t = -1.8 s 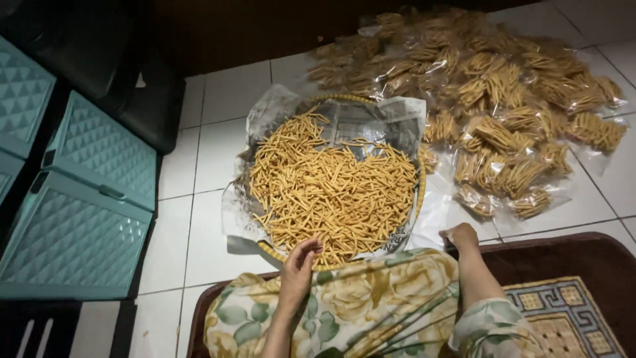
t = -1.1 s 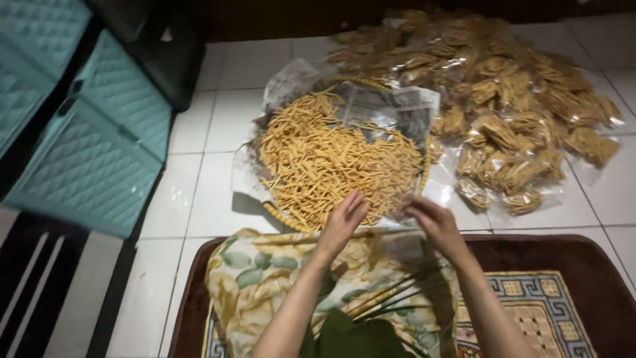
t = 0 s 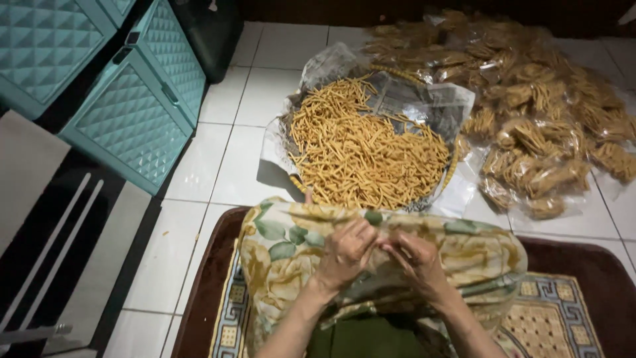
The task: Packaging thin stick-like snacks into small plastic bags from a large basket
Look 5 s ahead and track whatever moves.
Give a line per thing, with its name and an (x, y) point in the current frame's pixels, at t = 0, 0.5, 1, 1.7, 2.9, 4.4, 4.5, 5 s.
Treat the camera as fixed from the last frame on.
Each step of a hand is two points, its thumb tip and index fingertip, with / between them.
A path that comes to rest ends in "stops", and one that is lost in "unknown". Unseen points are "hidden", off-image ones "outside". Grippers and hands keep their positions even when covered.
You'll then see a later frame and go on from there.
small clear plastic bag: (381, 254) (367, 214) (381, 163) (317, 95) (315, 109) (316, 111) stops
handful of yellow snack sticks: hidden hidden hidden hidden hidden (354, 160) (355, 164) (356, 128)
left hand: (379, 236)/(372, 239) (368, 197)/(365, 197) (364, 158)/(364, 159) (309, 116)/(304, 107) (312, 118)/(309, 109) (311, 120)/(308, 111) stops
right hand: (384, 250)/(387, 250) (373, 207)/(371, 198) (397, 141)/(394, 140) (391, 133)/(397, 130) (376, 132)/(378, 132) (357, 179)/(355, 158) (361, 179)/(358, 165) (353, 140)/(360, 140)

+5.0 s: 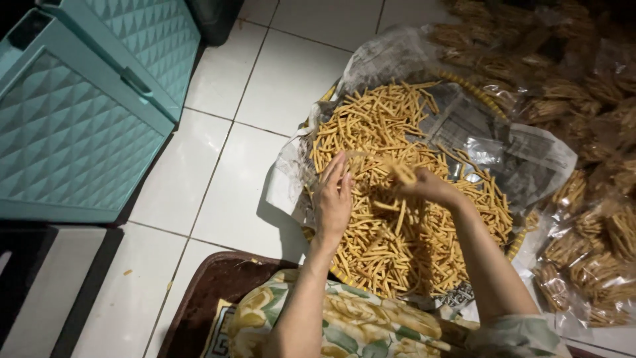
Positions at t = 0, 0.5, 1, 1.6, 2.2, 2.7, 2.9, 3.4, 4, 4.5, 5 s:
small clear plastic bag: (356, 159) (364, 156) (389, 159) (413, 174) (404, 187) (387, 187) (380, 189) (376, 180) (392, 185) (393, 174) (394, 183)
handful of yellow snack sticks: (399, 176) (426, 191) (405, 190) (384, 219) (386, 220) (419, 184) (408, 185) (400, 184) (386, 219) (387, 219) (389, 232)
left hand: (348, 173)/(345, 157) (349, 176)/(348, 160) (373, 184)/(370, 167) (391, 193)/(392, 179) (379, 187)/(388, 187) (373, 185)/(381, 182) (367, 190)/(379, 191) (356, 182)/(383, 187) (381, 184)/(394, 188) (390, 193)/(398, 189) (392, 201)/(402, 193)
right hand: (394, 197)/(400, 190) (415, 194)/(414, 188) (400, 214)/(400, 209) (374, 223)/(375, 216) (370, 215)/(368, 212) (413, 176)/(410, 174) (397, 172)/(399, 169) (375, 191)/(380, 203) (379, 245)/(389, 242) (378, 234)/(378, 223) (387, 236)/(379, 224)

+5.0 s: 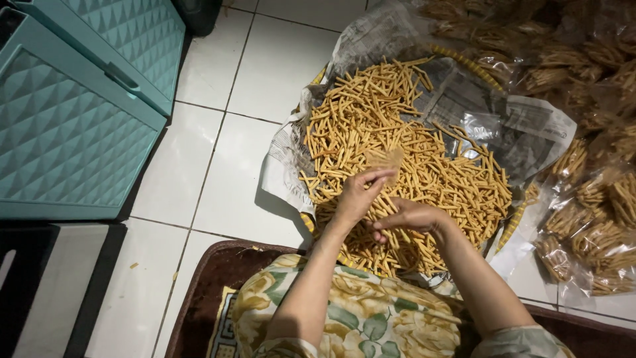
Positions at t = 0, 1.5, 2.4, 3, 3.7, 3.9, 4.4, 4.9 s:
small clear plastic bag: (386, 162) (379, 149) (337, 123) (345, 129) stops
handful of yellow snack sticks: (386, 212) (389, 193) (413, 161) (450, 157) (432, 161) (417, 172) (417, 164) (430, 169)
left hand: (385, 181)/(395, 171) (384, 172)/(391, 155) (342, 157)/(344, 149) stops
right hand: (383, 216)/(375, 205) (375, 219)/(381, 210) (405, 185)/(422, 176) (442, 168)/(451, 171) (426, 183)/(434, 164) (414, 190)/(417, 172) (411, 184)/(423, 175) (416, 185)/(427, 182)

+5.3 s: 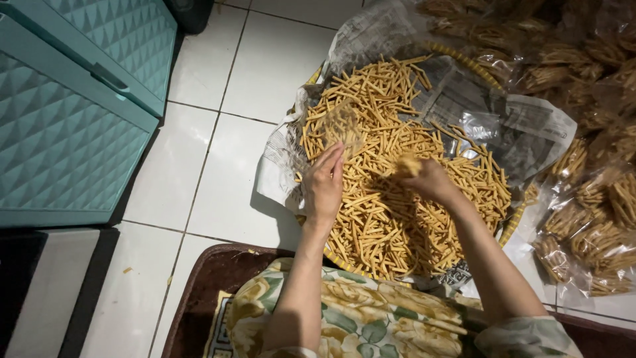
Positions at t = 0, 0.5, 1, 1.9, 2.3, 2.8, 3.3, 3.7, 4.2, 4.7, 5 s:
small clear plastic bag: (342, 127) (340, 126) (348, 132) (359, 137) (367, 142) (387, 152) (400, 158) (381, 152) (397, 150) (391, 154) (381, 153)
handful of yellow snack sticks: (408, 166) (372, 187) (397, 191) (402, 178) (401, 184) (388, 213) (387, 202) (393, 211) (397, 204) (410, 195) (400, 192)
left hand: (339, 160)/(343, 147) (338, 159)/(342, 147) (355, 163)/(363, 150) (361, 175)/(354, 155) (368, 173)/(366, 157) (388, 177)/(399, 172) (387, 178)/(391, 171) (379, 174)/(383, 170) (386, 189)/(396, 178) (385, 193)/(400, 174) (382, 189)/(398, 168)
right hand: (397, 193)/(406, 181) (369, 207)/(363, 189) (388, 201)/(401, 186) (369, 190)/(375, 188) (376, 194)/(385, 188) (375, 217)/(373, 204) (373, 227)/(372, 210) (391, 238)/(381, 203) (391, 236)/(385, 209) (394, 207)/(427, 189) (387, 218)/(391, 200)

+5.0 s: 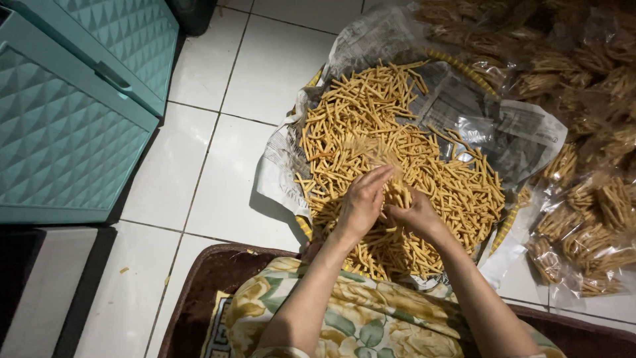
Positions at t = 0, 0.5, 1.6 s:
left hand: (380, 192)/(397, 171) (382, 197)/(406, 172) (396, 187)/(398, 172)
right hand: (385, 220)/(389, 202) (387, 219)/(392, 198) (391, 212)/(393, 186)

